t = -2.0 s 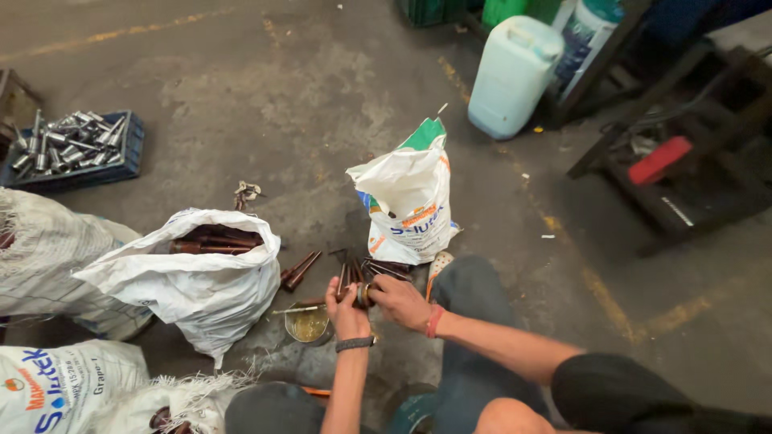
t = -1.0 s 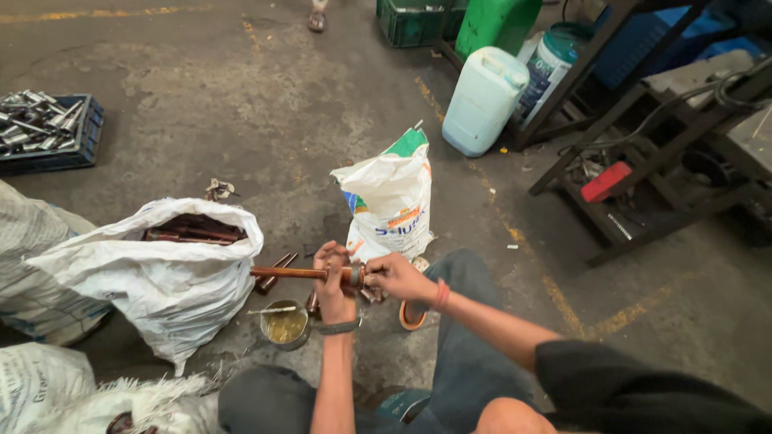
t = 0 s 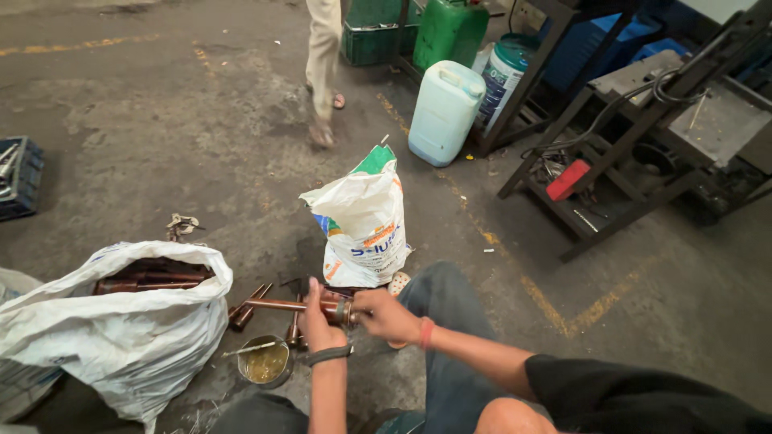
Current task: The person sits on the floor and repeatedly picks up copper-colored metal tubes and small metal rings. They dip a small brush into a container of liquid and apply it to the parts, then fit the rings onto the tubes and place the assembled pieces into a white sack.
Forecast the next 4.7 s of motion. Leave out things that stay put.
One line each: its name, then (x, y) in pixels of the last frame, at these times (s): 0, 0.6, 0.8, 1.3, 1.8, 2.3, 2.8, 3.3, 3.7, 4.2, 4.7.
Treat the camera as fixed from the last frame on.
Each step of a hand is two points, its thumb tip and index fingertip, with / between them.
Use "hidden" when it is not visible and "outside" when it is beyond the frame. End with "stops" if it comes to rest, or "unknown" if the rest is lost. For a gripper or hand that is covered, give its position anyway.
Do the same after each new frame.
copper-colored flared tube: (302, 307) (290, 318) (281, 318) (288, 311) (334, 321) (299, 339) (297, 338) (302, 363) (310, 359) (321, 341) (325, 342)
small dark abrasive scrap: hidden hidden hidden (342, 306) (346, 310) hidden hidden hidden hidden (325, 310) (341, 300)
left hand: (301, 288)/(317, 296) (290, 295)/(305, 307) (284, 299)/(300, 308) (302, 301)/(308, 298) (351, 333)/(333, 314) (329, 327)/(330, 321) (327, 325)/(328, 320) (324, 322)/(322, 321) (334, 322)/(325, 330) (338, 317)/(323, 301) (338, 324)/(326, 307)
right hand: (357, 319)/(355, 319) (342, 324)/(338, 324) (335, 320)/(335, 325) (331, 317)/(331, 307) (348, 323)/(344, 313) (351, 323)/(352, 326) (354, 319)/(351, 318) (338, 312)/(327, 307) (333, 321)/(316, 318) (330, 307)/(321, 301) (343, 295)/(337, 292)

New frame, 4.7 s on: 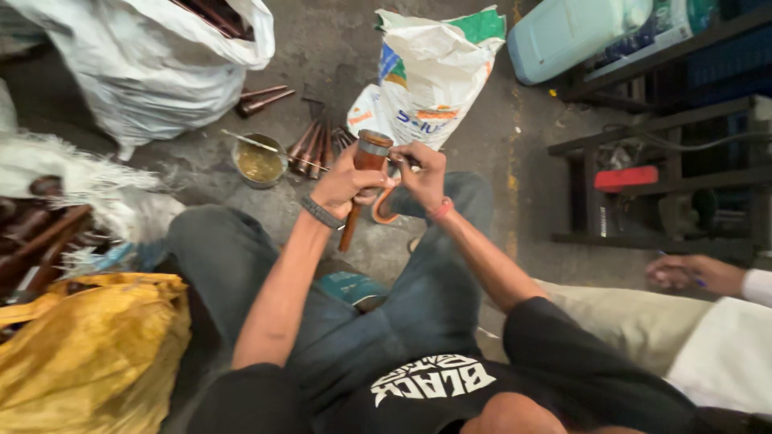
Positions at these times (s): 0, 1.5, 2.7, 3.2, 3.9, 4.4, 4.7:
copper-colored flared tube: (361, 190) (358, 179) (356, 191) (358, 183) (361, 181) (334, 175) (235, 28)
small dark abrasive scrap: (392, 158) (394, 143) (382, 146) (368, 136) (387, 142) (365, 139) (385, 127)
left hand: (384, 181)/(379, 157) (341, 119)/(367, 134) (345, 119)/(373, 144) (366, 123)/(357, 134) (352, 127)/(370, 147) (310, 113)/(325, 135) outside
right hand: (396, 154)/(392, 148) (406, 153)/(402, 141) (398, 162)/(392, 146) (377, 143)/(374, 145) (386, 148)/(386, 148) (370, 141)/(369, 140) (381, 125)/(380, 126)

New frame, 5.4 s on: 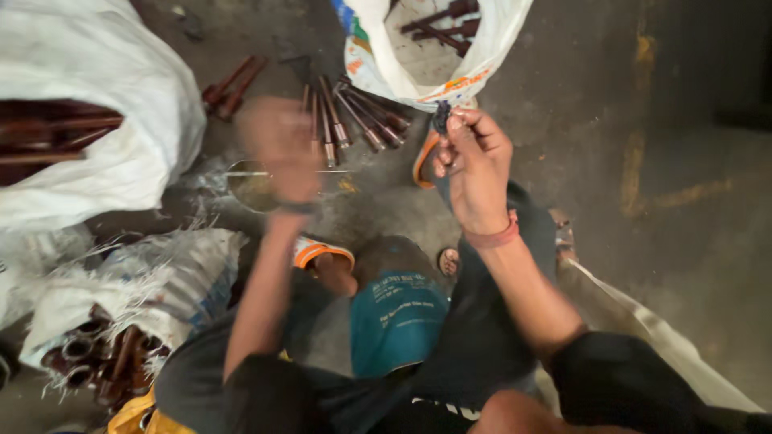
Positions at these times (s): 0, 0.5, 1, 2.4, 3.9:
copper-colored flared tube: hidden (387, 140) hidden (387, 337) (300, 367)
small dark abrasive scrap: (442, 118) (452, 131) (421, 120) hidden (306, 419)
left hand: (305, 137)/(269, 122) (385, 143)/(385, 135) (445, 182)/(444, 152) (434, 361)/(431, 346) (327, 373)/(305, 355)
right hand: (449, 122)/(447, 119) (468, 135)/(460, 132) (431, 124)/(425, 112) (234, 190)/(238, 191) (318, 421)/(305, 418)

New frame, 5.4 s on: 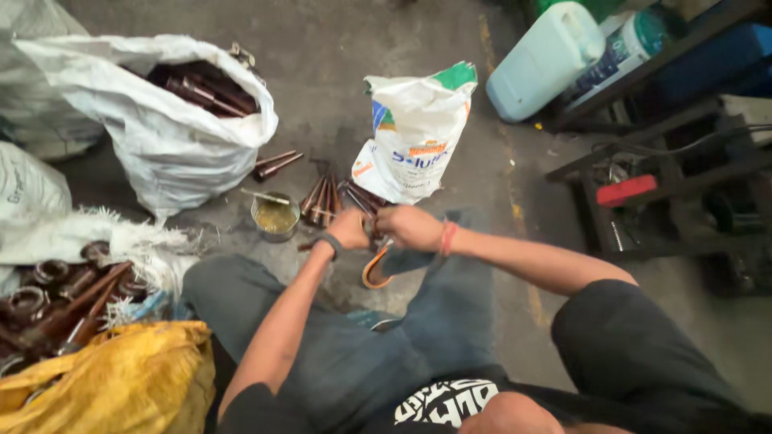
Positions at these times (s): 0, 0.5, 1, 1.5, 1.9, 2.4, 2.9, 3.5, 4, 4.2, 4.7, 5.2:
copper-colored flared tube: (340, 235) (379, 233) (348, 219) (345, 233) (356, 231) (353, 216) (349, 239) (335, 245) (353, 229) (354, 229) (364, 243) (366, 234)
small dark abrasive scrap: hidden hidden hidden hidden hidden (414, 188) (391, 212) (393, 209) (396, 206) (376, 198) (371, 197) (380, 193)
left hand: (377, 239)/(374, 226) (383, 245)/(379, 227) (387, 237)/(385, 224) (386, 237)/(384, 231) (392, 239)/(388, 229) (381, 211)/(376, 203) (374, 225)/(369, 217) (366, 224)/(365, 221) (383, 214)/(376, 196) (387, 211)/(378, 194) (383, 216)/(378, 209) (373, 199)/(377, 200)
right hand: (389, 234)/(382, 230) (393, 239)/(390, 241) (397, 234)/(396, 239) (397, 241)/(396, 245) (416, 245)/(398, 238) (421, 196)/(414, 194) (398, 217)/(395, 207) (381, 211)/(377, 207) (412, 217)/(409, 208) (387, 204)/(382, 193) (383, 204)/(376, 193) (391, 198)/(388, 191)

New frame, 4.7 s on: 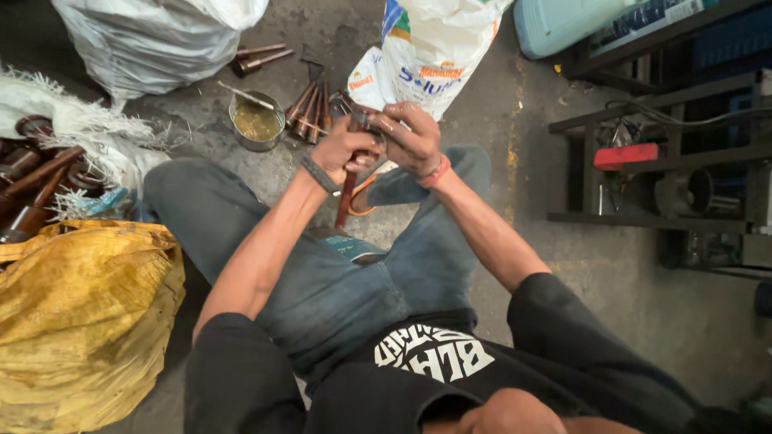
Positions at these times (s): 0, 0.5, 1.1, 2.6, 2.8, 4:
copper-colored flared tube: (352, 171) (354, 161) (347, 152) (339, 143) (327, 136) outside
small dark abrasive scrap: (368, 119) (379, 116) hidden hidden (377, 91) hidden
left hand: (378, 144)/(373, 135) (369, 122)/(373, 123) (347, 90)/(366, 111) (325, 68)/(364, 83) (291, 63)/(346, 74) outside
right hand: (381, 130)/(375, 116) (391, 125)/(389, 115) (377, 114)/(370, 103) (363, 104)/(351, 87) (381, 97)/(376, 87) (281, 18)/(277, 39)

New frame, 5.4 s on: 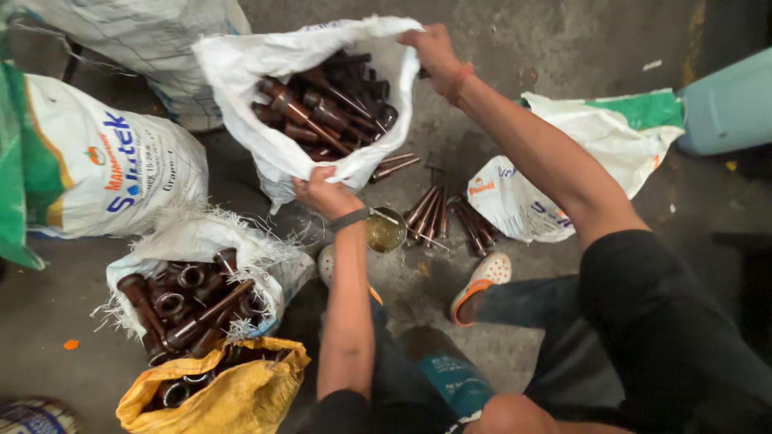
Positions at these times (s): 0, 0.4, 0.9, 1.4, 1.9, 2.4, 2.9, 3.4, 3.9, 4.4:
copper-colored flared tube: (443, 217) (443, 217) (443, 217) (449, 219) (351, 306) (480, 388) (456, 351) (414, 291) (445, 305) (444, 286)
white woven sack of tubes: (314, 106) (312, 116) (313, 189) stops
left hand: (327, 174)/(308, 167) (325, 162)/(321, 167) (308, 209)/(285, 194) (462, 226)/(476, 201) (399, 300)/(393, 302) (483, 431)/(480, 433) (479, 400)/(481, 398) (460, 331)/(458, 314) (483, 338)/(479, 327) (476, 314)/(473, 303)
right hand: (401, 36)/(397, 44) (478, 128)/(478, 144) (441, 231)/(451, 233) (461, 237)/(466, 232) (406, 239)/(397, 234) (373, 232)/(372, 230) (371, 238)/(369, 232) (405, 236)/(401, 231) (405, 248)/(395, 241) (412, 257)/(400, 257)

